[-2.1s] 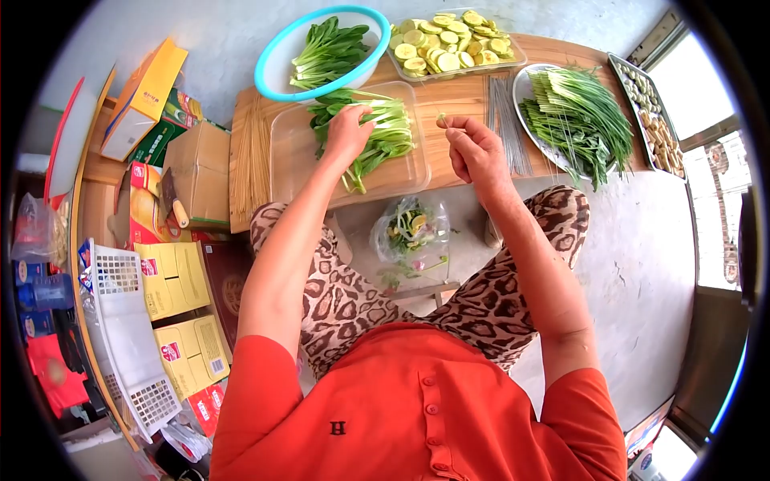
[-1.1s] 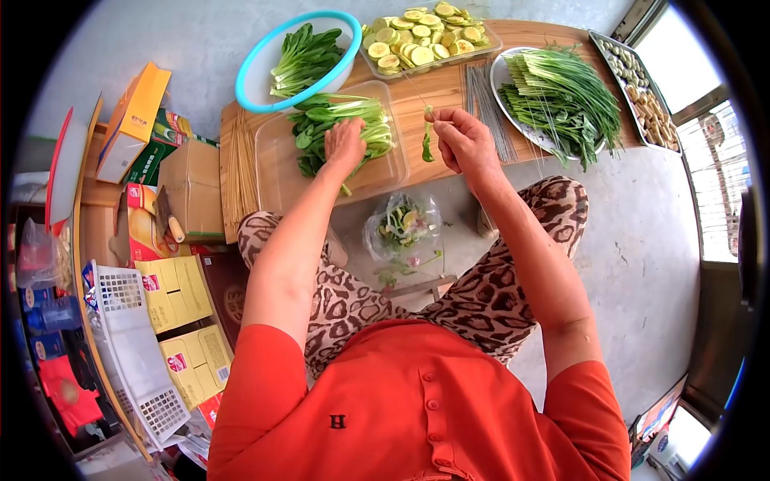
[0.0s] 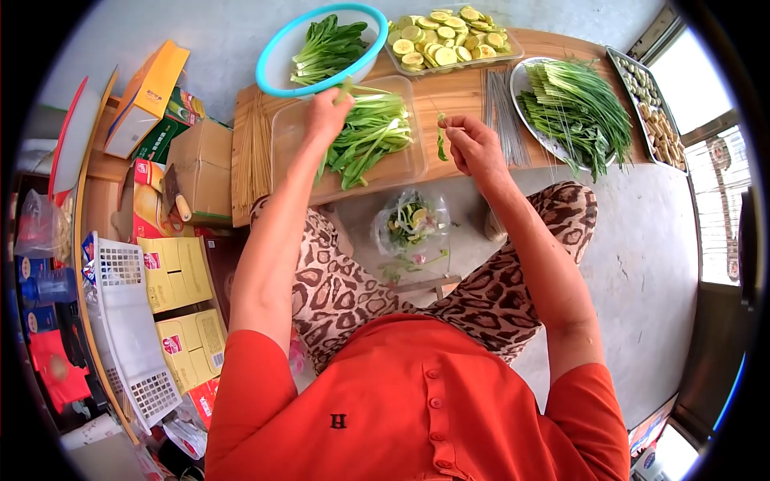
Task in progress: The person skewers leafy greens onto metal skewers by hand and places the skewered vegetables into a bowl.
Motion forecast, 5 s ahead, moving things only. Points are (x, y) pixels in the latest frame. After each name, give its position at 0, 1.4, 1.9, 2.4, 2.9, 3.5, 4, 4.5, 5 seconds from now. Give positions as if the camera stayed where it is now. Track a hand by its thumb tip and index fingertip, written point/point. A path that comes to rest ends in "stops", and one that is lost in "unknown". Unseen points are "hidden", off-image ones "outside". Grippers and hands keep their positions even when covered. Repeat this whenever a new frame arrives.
metal skewer with leafy greens: (443, 130) (414, 142) (366, 176) (366, 176) (364, 178) (366, 178) (367, 178) (366, 179) (381, 159)
small bunch of bok choy leaves: (337, 106) (309, 162) (320, 180) (332, 173) (332, 176) (334, 174) (335, 173) (334, 169) (353, 176)
left hand: (353, 98)/(344, 101) (312, 120)/(322, 111) (311, 143)/(317, 134) (328, 139)/(330, 135) (326, 140)/(326, 136) (329, 139)/(329, 137) (328, 140)/(329, 138) (332, 144)/(328, 142) (374, 161)/(375, 156)
right hand: (449, 128)/(441, 128) (423, 140)/(415, 140) (364, 179)/(353, 175) (374, 178)/(364, 176) (373, 179)/(363, 178) unknown

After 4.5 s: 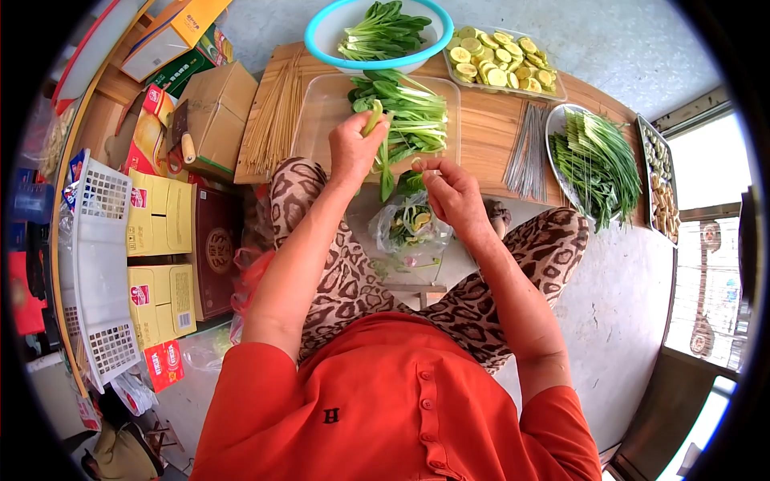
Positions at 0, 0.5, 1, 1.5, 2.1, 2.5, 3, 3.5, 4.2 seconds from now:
metal skewer with leafy greens: (417, 171) (434, 156) (437, 155) (438, 157) (415, 166) (409, 171) (409, 170) (410, 169) (421, 160)
small bunch of bok choy leaves: (379, 150) (398, 163) (397, 183) (396, 181) (376, 162) (374, 162) (376, 162) (378, 158) (405, 150)
left hand: (384, 125)/(379, 122) (422, 156)/(422, 151) (426, 160)/(433, 166) (430, 160)/(431, 158) (381, 125)/(378, 122) (378, 123)/(375, 124) (381, 124)/(378, 124) (382, 125)/(377, 127) (409, 157)/(406, 142)
right hand: (428, 175)/(416, 171) (440, 148)/(438, 147) (444, 144)/(439, 147) (442, 145)/(438, 150) (423, 168)/(410, 170) (414, 179)/(403, 181) (414, 178)/(403, 179) (417, 175)/(404, 177) (423, 157)/(422, 162)

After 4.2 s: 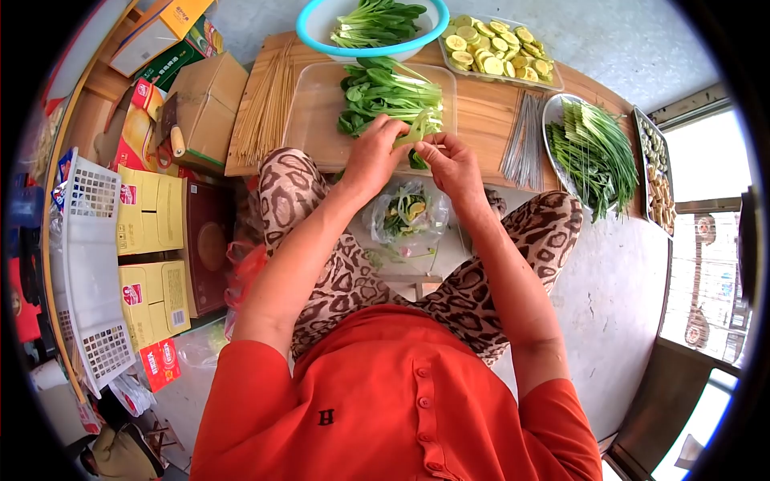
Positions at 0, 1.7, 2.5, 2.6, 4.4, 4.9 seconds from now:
metal skewer with leafy greens: (419, 147) (406, 154) (416, 147) (412, 150) hidden (395, 158)
small bunch of bok choy leaves: (402, 137) (375, 143) (394, 149) (399, 155) (363, 136) (365, 138)
left hand: (405, 144)/(402, 129) (373, 112)/(371, 111) (404, 140)/(399, 124) (407, 148)/(400, 134) (363, 109)/(362, 106) (367, 110)/(366, 108)
right hand: (420, 144)/(419, 149) (412, 164)/(400, 166) (424, 146)/(417, 150) (417, 149)/(414, 151) unknown

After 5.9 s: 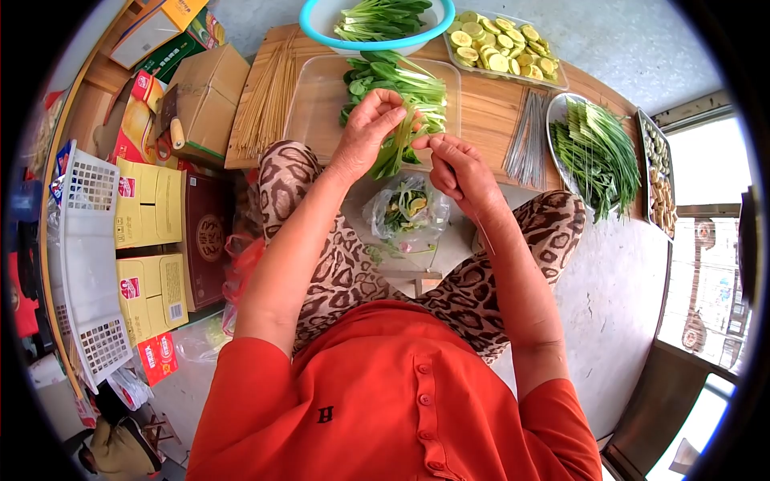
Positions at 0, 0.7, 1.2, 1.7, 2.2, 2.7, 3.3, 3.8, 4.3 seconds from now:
metal skewer with leafy greens: (407, 142) (432, 151) (534, 147) (534, 150) (511, 146) (474, 157) (440, 149) (435, 146) (433, 148)
handful of broad bok choy leaves: hidden hidden (409, 105) (407, 99) (372, 62) (378, 115) (383, 130) (385, 131) (391, 130)
left hand: (401, 109)/(402, 103) (417, 121)/(420, 120) (420, 114)/(422, 99) (413, 116)/(414, 104) (386, 42)/(391, 42) (387, 70)/(386, 67) (398, 92)/(396, 89) (395, 95)/(391, 90) (400, 100)/(395, 94)
right hand: (437, 141)/(417, 148) (460, 148)/(442, 156) (549, 149)/(531, 147) (549, 150)/(532, 150) (527, 143)/(510, 144) (488, 153)/(470, 158) (442, 151)/(426, 159) stops

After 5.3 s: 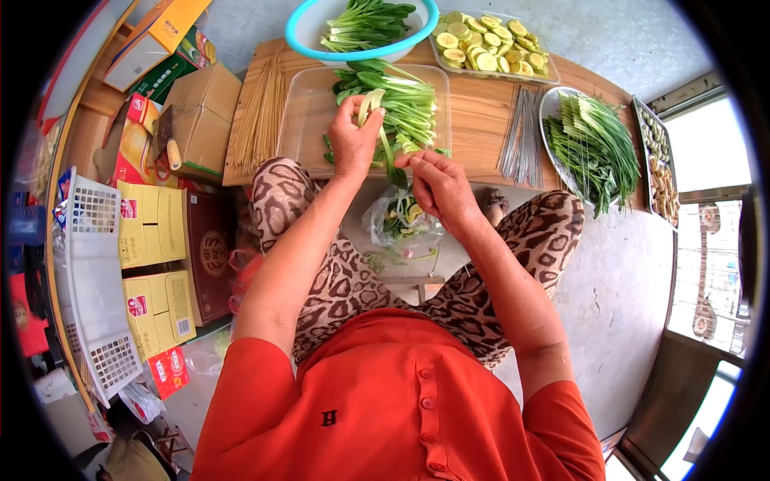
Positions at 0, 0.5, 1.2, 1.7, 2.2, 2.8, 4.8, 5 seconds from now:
metal skewer with leafy greens: (415, 162) (413, 163) (417, 164) (411, 166) (409, 167) (411, 165) (398, 173) (398, 173)
handful of broad bok choy leaves: (379, 135) (379, 136) (374, 148) (369, 146) (368, 148) (396, 151) (356, 159) (355, 159)
left hand: (382, 111)/(372, 106) (384, 111)/(376, 107) (381, 110)/(394, 115) (375, 109)/(390, 112) (376, 111)/(390, 112) (397, 127)/(403, 127) (384, 132)/(395, 135) (383, 132)/(394, 135)
right hand: (417, 159)/(400, 167) (416, 158)/(399, 166) (431, 151)/(416, 159) (419, 161)/(406, 171) (420, 161)/(405, 170) (425, 155)/(411, 164) (418, 174)/(403, 186) (418, 174)/(404, 186)

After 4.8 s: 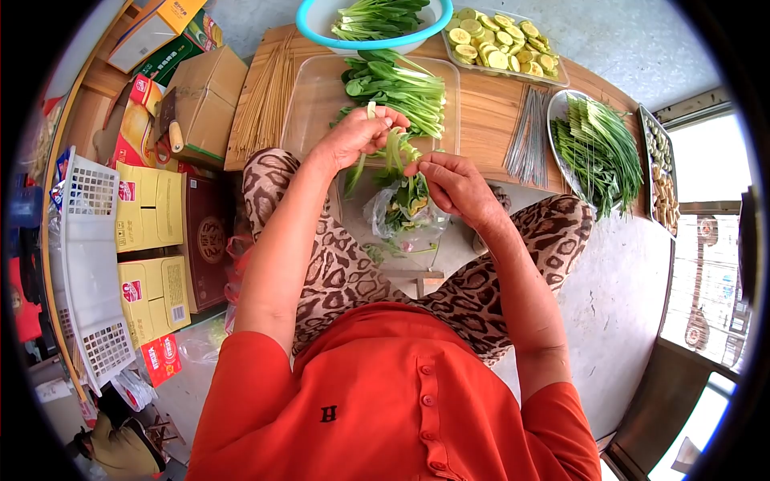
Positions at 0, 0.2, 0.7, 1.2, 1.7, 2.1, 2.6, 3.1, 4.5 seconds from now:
metal skewer with leafy greens: (405, 162) (405, 163) (404, 162) (409, 164) (429, 153) (477, 144) (479, 151) (473, 155) (425, 162)
handful of broad bok choy leaves: (362, 147) (361, 147) (358, 146) (400, 143) hidden hidden hidden hidden hidden
small bok choy leaf: hidden hidden hidden hidden (351, 124) (351, 124) (353, 123) (350, 125) (371, 122)
left hand: (392, 122)/(403, 125) (391, 121)/(402, 125) (391, 124)/(402, 128) (403, 142)/(415, 142) (401, 149)/(410, 126) (374, 148)/(377, 144) (371, 154)/(372, 151) (374, 154)/(374, 152) (378, 96)/(383, 96)
right hand: (426, 164)/(410, 176) (426, 164)/(411, 176) (424, 165)/(408, 175) (424, 161)/(409, 173) (454, 149)/(438, 157) (508, 144)/(488, 148) (505, 155)/(487, 158) (499, 157)/(480, 161) (439, 164)/(423, 174)

